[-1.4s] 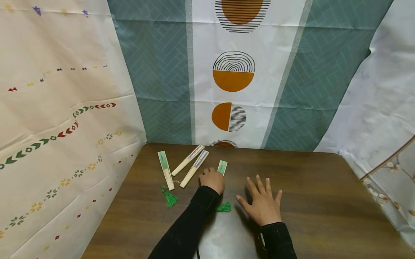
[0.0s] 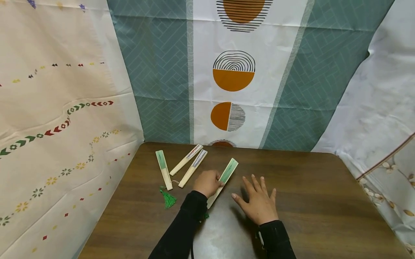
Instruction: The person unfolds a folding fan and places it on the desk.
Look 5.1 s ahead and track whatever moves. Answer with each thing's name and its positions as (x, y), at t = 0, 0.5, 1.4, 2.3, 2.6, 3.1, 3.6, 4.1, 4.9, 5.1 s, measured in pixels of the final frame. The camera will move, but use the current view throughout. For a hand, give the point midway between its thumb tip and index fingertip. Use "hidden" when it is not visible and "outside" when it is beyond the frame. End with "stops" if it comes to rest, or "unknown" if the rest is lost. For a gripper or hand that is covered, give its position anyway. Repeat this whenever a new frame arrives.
green folding fan with tassel: (222, 183) (226, 182) (229, 186) (230, 185) (230, 186) (232, 180) (233, 177) (233, 175) (233, 172) (234, 170)
left hand: (219, 185) (224, 181) (228, 181) (226, 180) (227, 180) (224, 176) (223, 174) (222, 173) (219, 170) (218, 169)
right hand: (236, 186) (234, 177) (229, 180) (230, 182) (231, 182) (235, 179) (238, 177) (240, 175) (243, 173) (244, 173)

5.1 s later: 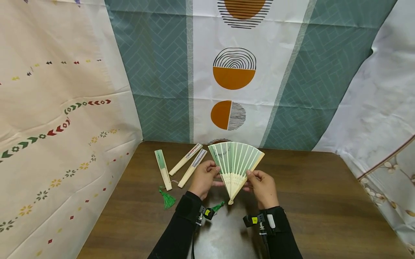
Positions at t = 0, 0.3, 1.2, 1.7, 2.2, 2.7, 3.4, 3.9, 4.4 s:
green folding fan with tassel: (234, 170) (234, 168) (235, 162) (235, 157) (234, 153) (235, 149) (235, 146) (236, 145) (246, 150)
left hand: (219, 169) (218, 169) (213, 163) (210, 161) (207, 160) (205, 160) (204, 160) (205, 160) (215, 161)
right hand: (245, 173) (247, 173) (251, 172) (254, 170) (256, 169) (259, 169) (259, 169) (262, 169) (271, 173)

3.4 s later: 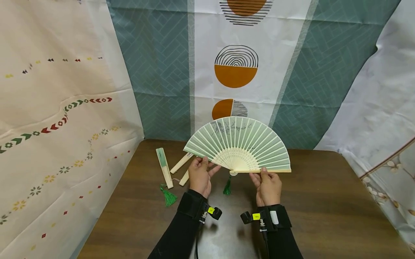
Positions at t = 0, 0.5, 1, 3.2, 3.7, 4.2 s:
green folding fan with tassel: (236, 145) (237, 144) (248, 149) (327, 175) stops
left hand: (205, 158) (206, 158) (216, 159) (285, 178) (286, 168) (273, 158)
right hand: (261, 167) (263, 167) (272, 171) unknown

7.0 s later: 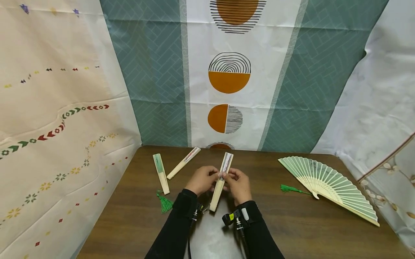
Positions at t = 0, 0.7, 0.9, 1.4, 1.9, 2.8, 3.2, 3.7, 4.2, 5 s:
white folding fan with pink and purple print: (222, 181) (222, 180) (222, 179) (223, 178) (225, 174) (226, 170) (226, 168) (226, 165) (226, 161) (225, 155)
left hand: (220, 177) (218, 174) (218, 174) (217, 173) (215, 172) (212, 169) (211, 167) (208, 166) (206, 163) (203, 159)
right hand: (222, 172) (221, 173) (221, 174) (224, 173) (229, 172) (234, 170) (237, 170) (239, 169) (240, 169) (244, 167)

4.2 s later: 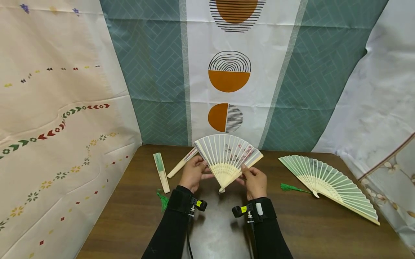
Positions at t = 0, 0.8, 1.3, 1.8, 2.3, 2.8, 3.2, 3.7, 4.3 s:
white folding fan with pink and purple print: (226, 160) (226, 154) (226, 151) (227, 147) (229, 144) (237, 149) (262, 174) (269, 197) (272, 198)
left hand: (206, 162) (203, 158) (202, 156) (200, 155) (201, 156) (208, 160) (230, 177) (237, 189) (244, 190)
right hand: (240, 168) (244, 166) (246, 164) (249, 165) (254, 165) (262, 171) (287, 199) (299, 226) (302, 230)

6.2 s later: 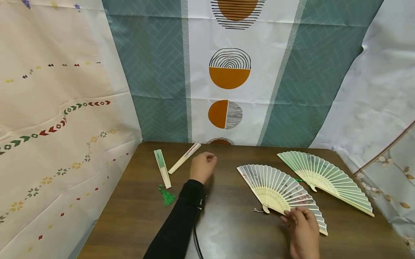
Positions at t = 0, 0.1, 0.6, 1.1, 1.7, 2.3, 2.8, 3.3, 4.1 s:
white folding fan with red blossoms: (185, 158) (185, 158) (189, 153) (192, 159) (200, 170) (223, 175) (225, 173) (225, 172) (227, 161)
left hand: (214, 158) (203, 153) (186, 158) (185, 164) (196, 176) (219, 174) (221, 168) (218, 168) (211, 159)

